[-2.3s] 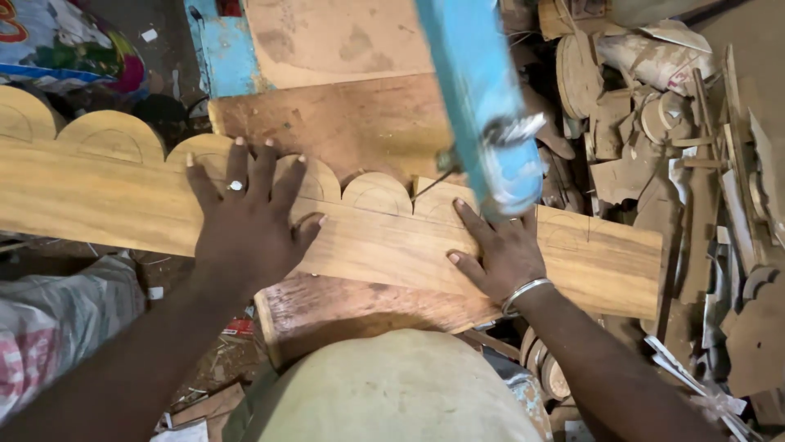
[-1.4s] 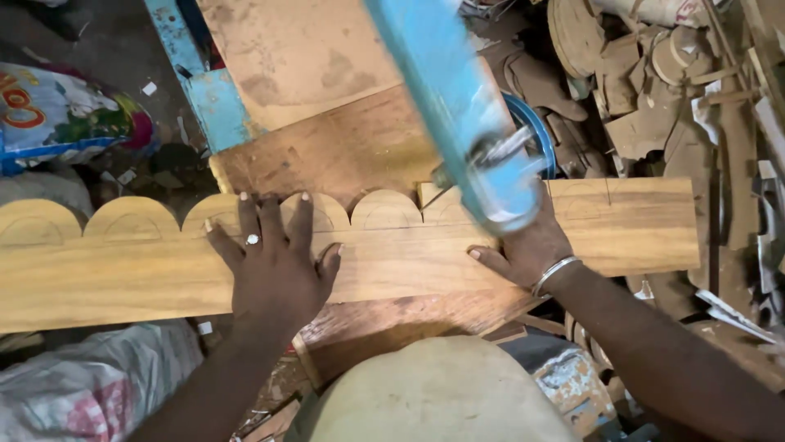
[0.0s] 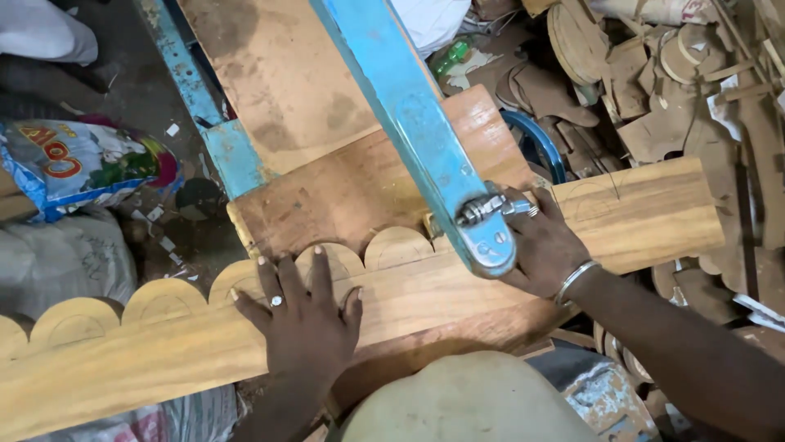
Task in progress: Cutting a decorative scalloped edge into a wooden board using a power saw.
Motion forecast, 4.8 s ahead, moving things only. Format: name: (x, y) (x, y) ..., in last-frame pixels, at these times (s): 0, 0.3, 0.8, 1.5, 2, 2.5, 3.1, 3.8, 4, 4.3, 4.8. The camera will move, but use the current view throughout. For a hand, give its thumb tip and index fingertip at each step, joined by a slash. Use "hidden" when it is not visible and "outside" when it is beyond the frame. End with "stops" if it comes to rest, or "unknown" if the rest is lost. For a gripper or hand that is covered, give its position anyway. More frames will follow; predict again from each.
long wooden board with scalloped edge: (368, 290) (368, 291) (368, 293) (368, 290) (368, 294) (371, 313) (365, 306) (355, 312) (356, 313) (356, 310) (355, 306)
left hand: (353, 296)/(314, 251) (354, 299)/(313, 254) (354, 301)/(311, 258) (354, 300)/(310, 260) (352, 302)/(313, 259) (356, 310)/(326, 259) (353, 288)/(340, 230) stops
right hand: (486, 269)/(480, 228) (483, 270)/(476, 220) (480, 267)/(472, 215) (485, 260)/(472, 213) (485, 279)/(486, 234) (488, 325)/(492, 268) (484, 333)/(490, 296) (436, 292)/(431, 268) (429, 289)/(422, 264) (441, 292)/(430, 269) (458, 317)/(449, 288)

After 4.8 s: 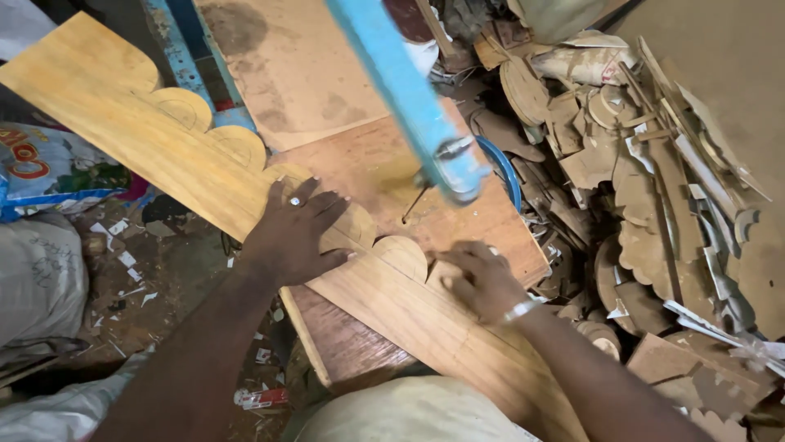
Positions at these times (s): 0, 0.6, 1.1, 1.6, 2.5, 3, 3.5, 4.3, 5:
long wooden board with scalloped edge: (356, 271) (349, 247) (359, 237) (353, 228) (350, 226) (352, 227) (349, 231) stops
left hand: (347, 255)/(343, 196) (342, 231)/(343, 175) (351, 193)/(339, 147) (353, 178)/(346, 128) (368, 178)/(370, 129) (369, 177)/(371, 128) (370, 187)/(380, 140) (371, 188)/(375, 146) (368, 187)/(374, 145)
right hand: (448, 283)/(439, 259) (449, 323)/(452, 279) (446, 327)/(454, 282) (421, 341)/(440, 297) (395, 348)/(425, 311) (393, 350)/(425, 312) (395, 359)/(425, 318) (404, 359)/(429, 318) (406, 359)/(429, 316)

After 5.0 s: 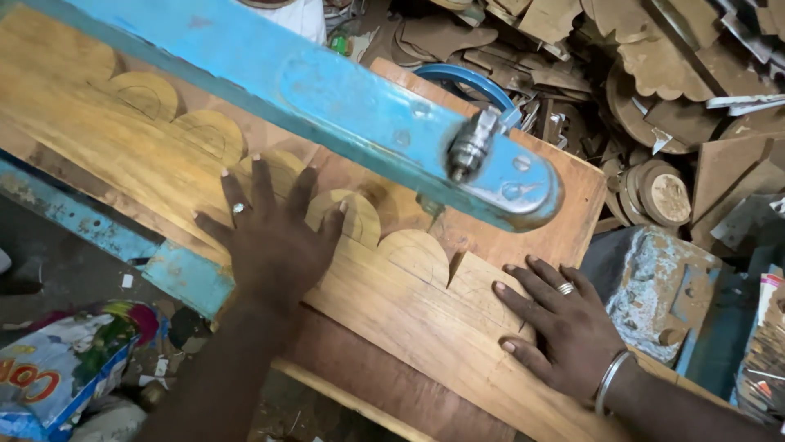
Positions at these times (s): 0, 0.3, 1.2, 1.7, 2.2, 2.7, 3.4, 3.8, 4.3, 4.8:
left hand: (343, 213)/(314, 166) (340, 219)/(310, 175) (335, 220)/(304, 181) (335, 221)/(303, 183) (335, 219)/(299, 180) (335, 215)/(300, 175) (336, 223)/(306, 181) (338, 224)/(305, 183) (335, 224)/(303, 185) (330, 218)/(294, 180)
right hand: (509, 342)/(499, 284) (510, 339)/(499, 283) (513, 334)/(501, 279) (511, 332)/(501, 278) (512, 332)/(502, 277) (505, 330)/(497, 275) (455, 266)/(428, 223) (456, 269)/(430, 221) (507, 348)/(501, 286) (506, 330)/(494, 272)

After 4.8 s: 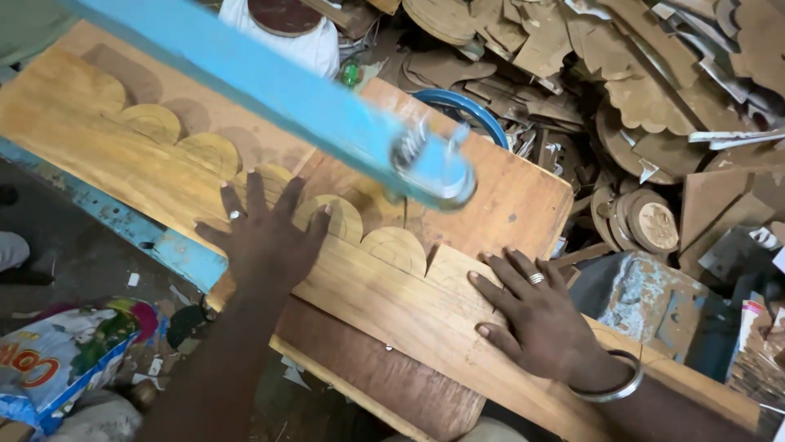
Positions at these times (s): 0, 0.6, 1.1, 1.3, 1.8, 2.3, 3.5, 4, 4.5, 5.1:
right hand: (481, 327)/(473, 273) (484, 324)/(476, 270) (485, 323)/(476, 269) (484, 322)/(475, 267) (479, 324)/(476, 268) (432, 279)/(413, 226) (515, 314)/(516, 257) (516, 311)/(516, 252) (515, 311)/(516, 252) (511, 316)/(513, 254)

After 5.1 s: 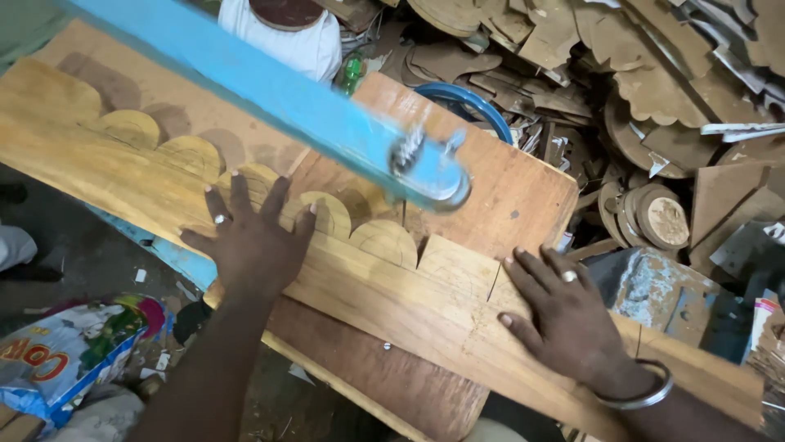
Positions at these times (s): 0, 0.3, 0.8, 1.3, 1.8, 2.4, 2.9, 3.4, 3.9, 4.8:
long wooden board with scalloped edge: (337, 262) (339, 280) (337, 281) (332, 285) (336, 276) (337, 268) (339, 269) (343, 270) (343, 267) (337, 275)
left hand: (311, 215)/(281, 180) (316, 231)/(291, 193) (315, 235)/(288, 196) (312, 233)/(284, 198) (308, 229)/(278, 194) (310, 218)/(276, 183) (313, 218)/(280, 185) (315, 221)/(283, 187) (313, 219)/(280, 186) (313, 227)/(286, 190)
right hand: (504, 318)/(507, 255) (487, 325)/(492, 272) (437, 279)/(414, 230) (478, 333)/(477, 275) (492, 324)/(485, 270) (493, 317)/(487, 264) (498, 320)/(491, 268) (502, 317)/(495, 266) (502, 313)/(492, 263) (492, 334)/(486, 279)

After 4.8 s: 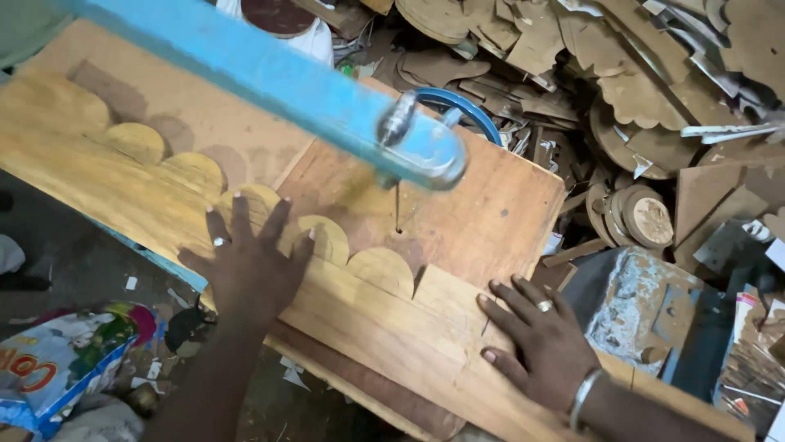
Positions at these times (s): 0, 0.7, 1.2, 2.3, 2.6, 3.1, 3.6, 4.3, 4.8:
long wooden board with scalloped edge: (334, 286) (334, 291) (337, 291) (328, 277) (314, 268) (319, 243) (329, 213) (323, 199) (308, 176)
left hand: (310, 239)/(283, 202) (313, 244)/(286, 208) (313, 244)/(287, 208) (301, 219)/(275, 183) (298, 235)/(267, 201) (305, 220)/(283, 184) (329, 234)/(298, 200) (324, 212)/(298, 174) (314, 173)/(297, 139)
right hand: (487, 344)/(481, 290) (427, 284)/(409, 236) (446, 292)/(434, 246) (618, 379)/(604, 342) (621, 384)/(604, 349) (602, 424)/(603, 392) (583, 434)/(580, 409) outside/(543, 431) unknown

